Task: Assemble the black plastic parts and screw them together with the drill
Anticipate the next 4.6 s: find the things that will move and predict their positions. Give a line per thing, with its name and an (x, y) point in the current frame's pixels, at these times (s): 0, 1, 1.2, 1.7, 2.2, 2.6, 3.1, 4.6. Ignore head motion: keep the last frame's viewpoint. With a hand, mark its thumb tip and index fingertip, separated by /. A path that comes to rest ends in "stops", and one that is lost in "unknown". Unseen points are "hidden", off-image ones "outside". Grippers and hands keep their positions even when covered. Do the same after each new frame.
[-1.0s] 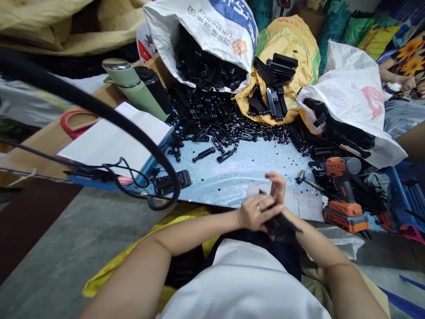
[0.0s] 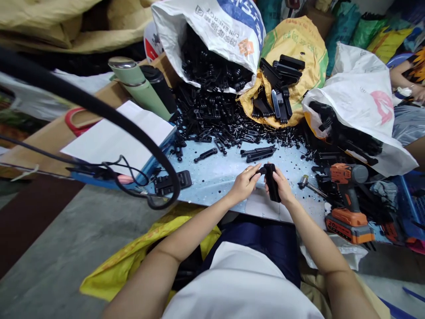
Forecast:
short black plastic link: (256, 172) (255, 182) (249, 195) (255, 206) (257, 207) (251, 205) (250, 205) (251, 201)
black plastic housing: (272, 182) (262, 185) (259, 200) (260, 199) (260, 198) (257, 196) (253, 196) (260, 194)
long black plastic lever: hidden hidden hidden (358, 158) (331, 189) (279, 216) (279, 213) (283, 208)
left hand: (259, 174)/(265, 165) (257, 182)/(258, 173) (252, 196)/(254, 180) (261, 200)/(268, 196) (275, 196)/(278, 183) (271, 198)/(274, 190) (265, 201)/(270, 195) (233, 146)/(237, 147)
right hand: (270, 173)/(264, 163) (262, 191)/(263, 174) (332, 197)/(327, 186) (358, 164)/(368, 152) (344, 201)/(344, 196) (282, 218)/(284, 213) (275, 217)/(280, 211) (286, 162)/(286, 163)

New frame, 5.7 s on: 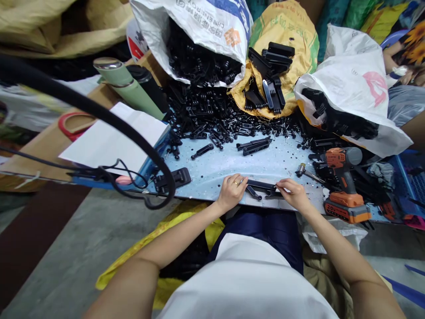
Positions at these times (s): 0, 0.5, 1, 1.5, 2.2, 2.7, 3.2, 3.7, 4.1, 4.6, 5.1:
short black plastic link: (252, 192) (258, 194) (259, 200) hidden hidden (251, 254) hidden hidden hidden hidden hidden
black plastic housing: (260, 185) (262, 189) (261, 193) (260, 213) (257, 189) (262, 245) (256, 172) (253, 150) stops
long black plastic lever: (280, 196) (286, 194) (282, 203) (282, 221) (282, 192) (284, 265) (266, 178) hidden hidden hidden hidden
short black plastic link: hidden hidden hidden hidden hidden hidden hidden hidden (215, 126) (257, 171) (254, 175)
black plastic housing: hidden hidden hidden hidden hidden hidden hidden (371, 181) (367, 178) (359, 180) (283, 170)
left hand: (245, 184)/(250, 179) (271, 197)/(269, 185) (271, 195)/(258, 193) (262, 200)/(256, 212) (260, 180)/(249, 186) (249, 245)/(254, 241) (263, 183)/(266, 168) (225, 131)/(224, 122) (219, 128)/(225, 129) (253, 173)/(258, 172) (250, 177)/(254, 174)
right hand: (277, 186)/(273, 188) (275, 198)/(273, 187) (281, 202)/(291, 199) (285, 203)/(281, 215) (258, 202)/(263, 188) (294, 250)/(281, 247) (356, 175)/(350, 173) (371, 192)/(371, 189) (359, 189)/(367, 189) (360, 169)/(361, 166) (275, 175)/(278, 163)

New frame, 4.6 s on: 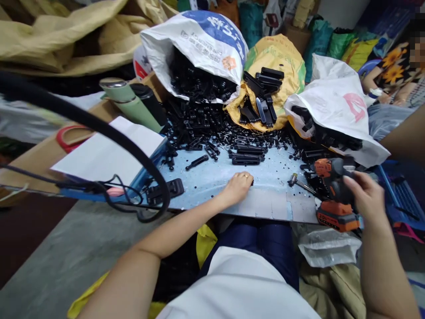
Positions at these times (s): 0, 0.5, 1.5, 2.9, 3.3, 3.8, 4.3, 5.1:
short black plastic link: (250, 182) (247, 185) (253, 187) (246, 211) (252, 203) (246, 208) stops
black plastic housing: (344, 189) (274, 180) (266, 189) (255, 201) (256, 197) (252, 199) (252, 198) (249, 201)
long black plastic lever: hidden hidden hidden (321, 140) (320, 183) (280, 210) stops
left hand: (246, 183)/(251, 182) (243, 188)/(248, 184) (255, 189)/(259, 180) (251, 200)/(259, 196) (273, 198)/(274, 181) (257, 201)/(261, 196) (267, 213)/(264, 198) (267, 215)/(262, 204)
right hand: (343, 178)/(345, 176) (267, 185)/(270, 173) (262, 195)/(257, 178) (325, 147)/(325, 143) (333, 191)/(321, 183) (272, 214)/(271, 208) (271, 214)/(274, 210) (273, 211)/(275, 207)

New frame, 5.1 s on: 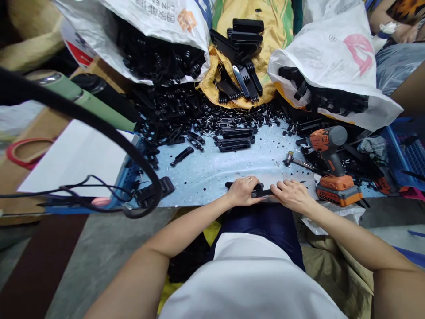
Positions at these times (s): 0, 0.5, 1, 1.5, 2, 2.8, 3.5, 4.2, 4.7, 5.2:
short black plastic link: (246, 192) (240, 191) (240, 191) (240, 191) (241, 192) (248, 191) (246, 188) (242, 204) hidden hidden
black plastic housing: (244, 186) (248, 182) (248, 182) (248, 182) (248, 183) (250, 183) (245, 183) (243, 198) (255, 216) (234, 151)
long black plastic lever: (274, 191) (270, 189) (273, 185) (273, 185) (269, 184) (271, 185) (267, 186) (268, 202) (270, 218) hidden
left hand: (265, 198)/(258, 187) (218, 127)/(223, 122) (236, 122)/(239, 120) (226, 168)/(227, 171) (230, 180)/(230, 184) (257, 191)/(255, 175) (248, 173)/(241, 179) (243, 195)/(236, 195) (255, 222)/(260, 199) (226, 143)/(223, 134)
right hand: (270, 194)/(272, 189) (271, 191)/(272, 186) (274, 168)/(274, 165) (277, 146)/(275, 143) (268, 176)/(266, 178) (265, 189)/(267, 178) (254, 193)/(264, 179) (270, 207)/(279, 197) (233, 183)/(231, 177) (255, 98)/(260, 94)

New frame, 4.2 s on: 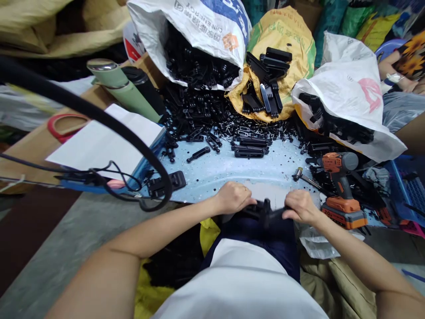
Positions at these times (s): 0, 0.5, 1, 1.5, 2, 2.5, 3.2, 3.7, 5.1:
black plastic housing: (256, 206) (265, 225) (250, 160) (246, 161) stops
long black plastic lever: (279, 214) (278, 229) hidden hidden hidden hidden hidden hidden hidden
short black plastic link: (212, 144) (212, 144) (212, 144) (221, 161) (249, 176) (247, 177) (253, 178) (254, 177) (252, 196)
black plastic housing: (277, 97) (277, 97) (277, 99) (268, 180) (262, 183) (265, 182) (268, 184) (268, 181) (260, 194)
left hand: (258, 202)/(246, 202) (264, 231)/(269, 210) (242, 150)/(240, 142) (223, 163)/(222, 162) (249, 178)/(251, 170) (250, 177)/(254, 168) (256, 177)/(261, 169) (258, 179)/(262, 168) (259, 196)/(265, 190)
right hand: (283, 218)/(288, 211) (246, 189)/(243, 183) (274, 116)/(279, 113) (278, 191)/(275, 183) (262, 170)/(255, 162) (260, 176)/(255, 163) (266, 175)/(257, 165) (263, 180)/(260, 163) (313, 119)/(317, 118)

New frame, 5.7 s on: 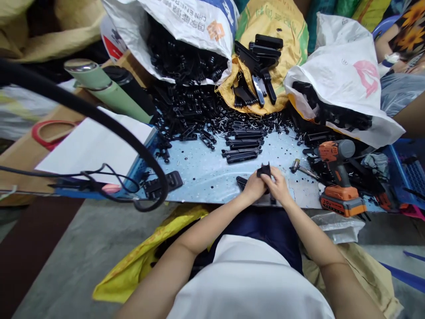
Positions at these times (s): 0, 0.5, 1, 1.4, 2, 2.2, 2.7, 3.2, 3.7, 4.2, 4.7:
short black plastic link: (242, 186) (242, 196) (244, 193) (245, 193) (245, 189) (243, 187) (236, 181) (236, 180) (236, 180) (236, 178) hidden
black plastic housing: (247, 183) (249, 186) (245, 186) (243, 185) (249, 183) (246, 178) (240, 177) stops
long black plastic lever: (267, 179) (273, 172) (271, 195) (271, 195) (271, 189) (271, 183) (274, 184) (273, 183) (268, 181) (268, 181) (274, 183)
small hammer: (305, 170) (305, 170) (305, 170) (305, 170) (305, 170) (305, 170) (305, 170) (284, 164) (274, 176) (282, 174) (298, 167)
left hand: (264, 178)/(268, 179) (249, 187)/(253, 184) (262, 195)/(261, 184) (262, 203)/(257, 183) (261, 197)/(258, 182) (263, 180)/(258, 169) (271, 198)/(272, 181) (286, 209)/(282, 183) (286, 210)/(283, 187) (287, 209)/(283, 183) (265, 179)/(257, 172)
right hand: (263, 174)/(261, 166) (272, 177)/(275, 174) (266, 200)/(270, 196) (264, 197)/(268, 195) (264, 192)/(269, 188) (265, 186)/(270, 183) (279, 175)/(281, 169) (283, 164)/(282, 164) (279, 177)/(284, 190) (282, 180)/(280, 184) (286, 170)/(294, 167)

